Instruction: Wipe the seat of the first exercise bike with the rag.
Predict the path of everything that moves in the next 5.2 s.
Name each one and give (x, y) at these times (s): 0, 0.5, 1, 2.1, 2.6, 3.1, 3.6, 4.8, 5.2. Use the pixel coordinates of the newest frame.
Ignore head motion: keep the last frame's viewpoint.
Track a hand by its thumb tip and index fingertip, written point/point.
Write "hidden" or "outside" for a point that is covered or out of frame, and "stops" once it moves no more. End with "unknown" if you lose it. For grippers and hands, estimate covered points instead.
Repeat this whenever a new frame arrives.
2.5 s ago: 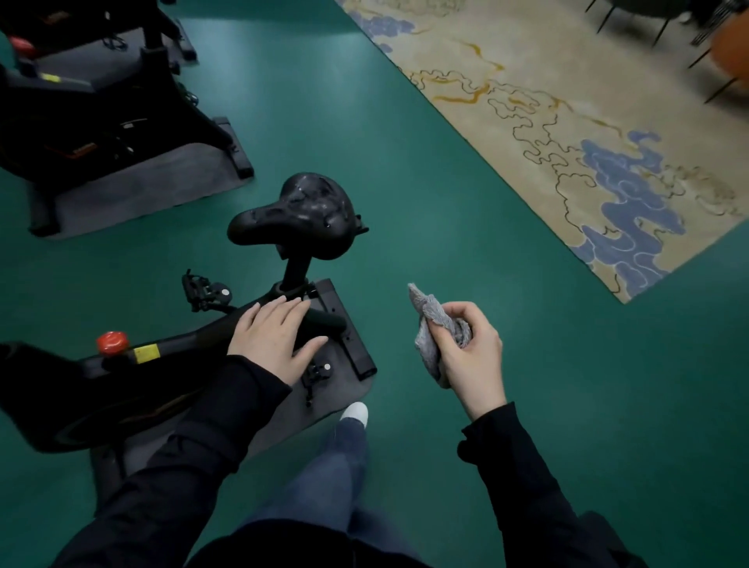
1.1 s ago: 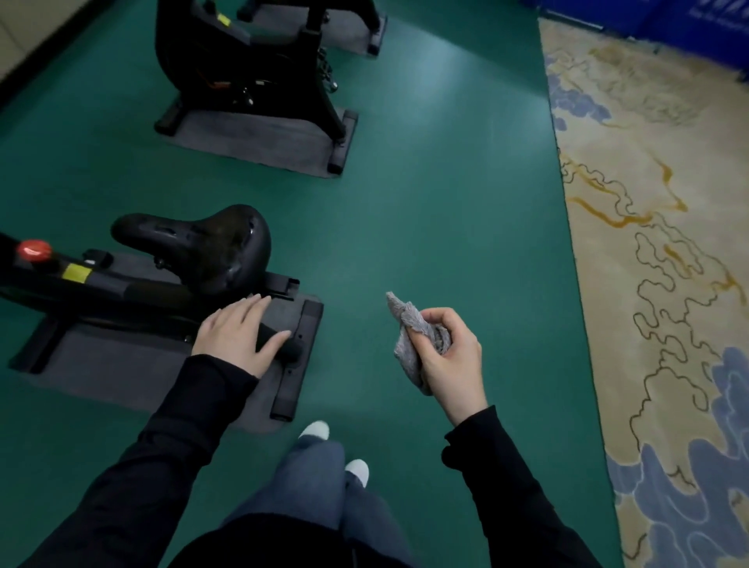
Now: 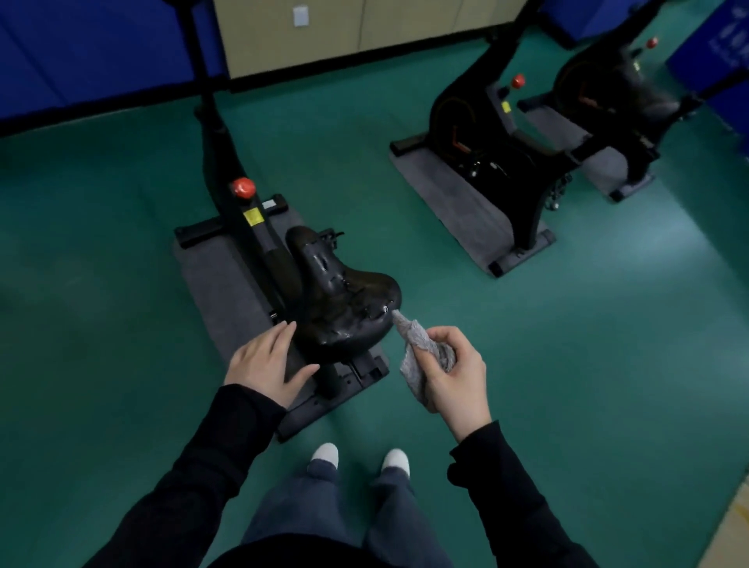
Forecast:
gray cloth rag: (420, 356) (428, 305) (419, 280) (313, 259) (295, 245) (311, 236) (344, 256) (393, 293) (396, 282)
left hand: (313, 360)/(289, 316) (333, 340)/(296, 315) (324, 312)/(289, 301) (310, 299)/(303, 278) (311, 301)/(304, 280) (310, 301)/(298, 279) (307, 302)/(303, 285) (361, 357)/(303, 310) (359, 358)/(304, 313)
right hand: (415, 344)/(421, 344) (421, 299)/(426, 291) (414, 278)/(411, 269) (329, 263)/(312, 258) (305, 243)/(289, 246) (313, 239)/(302, 227) (323, 247)/(342, 257) (397, 306)/(388, 289) (399, 280)/(388, 273)

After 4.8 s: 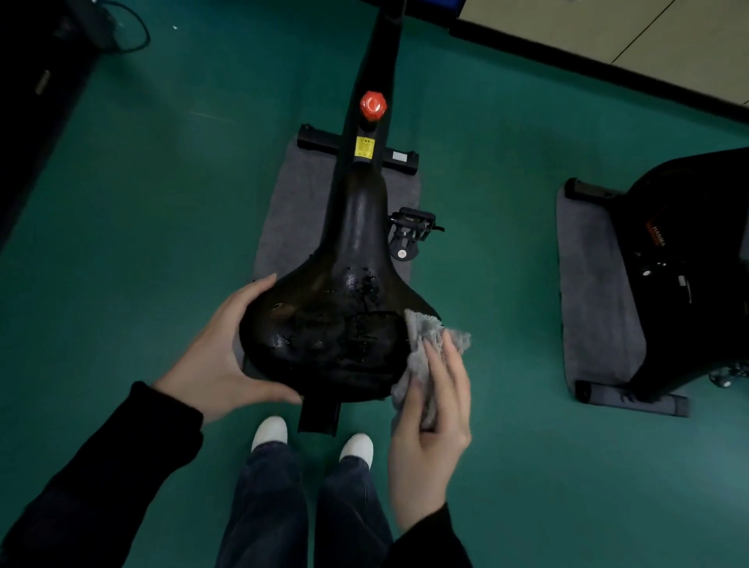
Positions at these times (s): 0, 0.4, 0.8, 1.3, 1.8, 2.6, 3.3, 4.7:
gray cloth rag: (426, 351) (447, 336) (421, 334) (382, 331) (418, 316) (353, 338) (356, 286) (313, 306)
right hand: (417, 374)/(424, 339) (452, 335)/(445, 314) unknown

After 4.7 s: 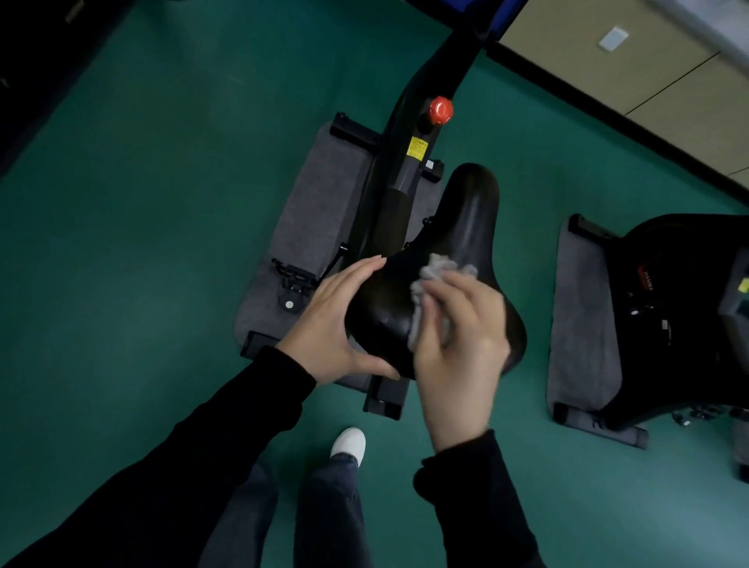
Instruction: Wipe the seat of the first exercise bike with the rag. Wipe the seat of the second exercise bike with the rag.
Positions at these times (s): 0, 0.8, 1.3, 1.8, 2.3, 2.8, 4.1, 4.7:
gray cloth rag: (434, 293) (434, 305) (433, 313) (373, 346) (347, 314) (423, 273) outside outside
left hand: (399, 377)/(389, 261) (407, 371)/(355, 282) (429, 379)/(392, 348) (437, 371)/(403, 353) (438, 372)/(401, 349) (433, 374)/(405, 358) outside/(636, 537) outside

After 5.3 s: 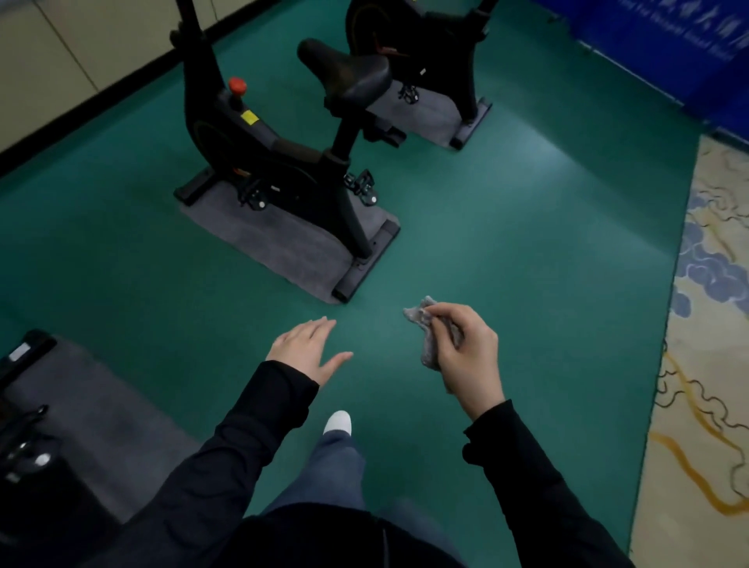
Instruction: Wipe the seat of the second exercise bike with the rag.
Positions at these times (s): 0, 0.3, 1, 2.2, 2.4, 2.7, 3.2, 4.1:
gray cloth rag: (431, 330) (478, 269) (590, 161) (452, 32) (434, 19) (408, 15) (325, 40) (306, 60)
left hand: (350, 348)/(331, 313) (378, 290)/(361, 264) (483, 200)/(454, 184) (396, 94)/(366, 94) (386, 83)/(354, 87) (360, 76)/(333, 83) (328, 89)/(322, 80) (330, 84)/(323, 70)
right hand: (438, 323)/(426, 316) (483, 262)/(474, 253) (588, 158)/(588, 147) (449, 32)/(447, 21) (430, 20)/(427, 9) (403, 15)/(401, 7) (323, 34)/(319, 37) (310, 59)/(308, 64)

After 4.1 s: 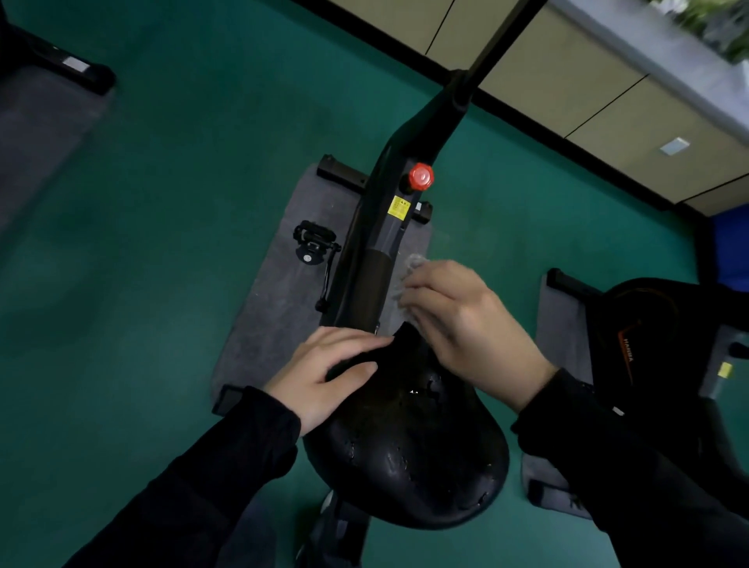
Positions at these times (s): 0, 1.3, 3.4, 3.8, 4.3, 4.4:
gray cloth rag: (407, 293) (428, 378) (496, 441) (477, 460) (442, 493) (433, 501)
left hand: (375, 362)/(397, 337) (376, 414)/(371, 365) (349, 511)/(369, 380) (355, 515)/(368, 383) (358, 513)/(361, 374) (358, 512)/(359, 373)
right hand: (410, 302)/(404, 298) (432, 423)/(422, 376) (500, 440)/(497, 420) unknown

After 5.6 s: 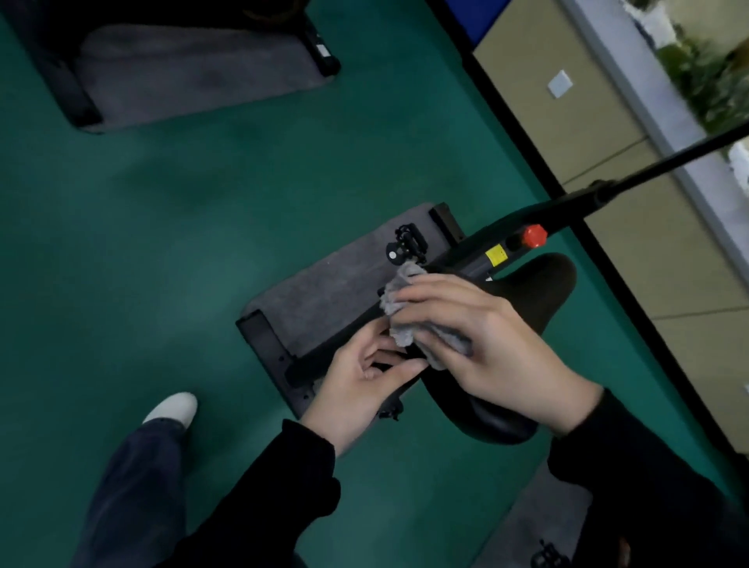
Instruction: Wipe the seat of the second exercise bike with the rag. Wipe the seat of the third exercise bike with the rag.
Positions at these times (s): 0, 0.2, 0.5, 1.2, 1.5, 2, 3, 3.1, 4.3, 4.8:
gray cloth rag: (412, 314) (412, 272) (399, 327) (442, 272) (437, 266) (514, 301) outside outside hidden hidden
left hand: (433, 367)/(411, 320) (432, 366)/(415, 321) (433, 374)/(424, 339) (432, 369)/(427, 337) (430, 368)/(427, 344) (423, 361)/(423, 350) (449, 512)/(486, 414) outside/(523, 493) outside outside
right hand: (411, 330)/(393, 317) (408, 264)/(393, 264) (414, 343)/(395, 346) (423, 257)/(419, 264) (428, 251)/(425, 263) (522, 308)/(518, 302) outside outside unknown

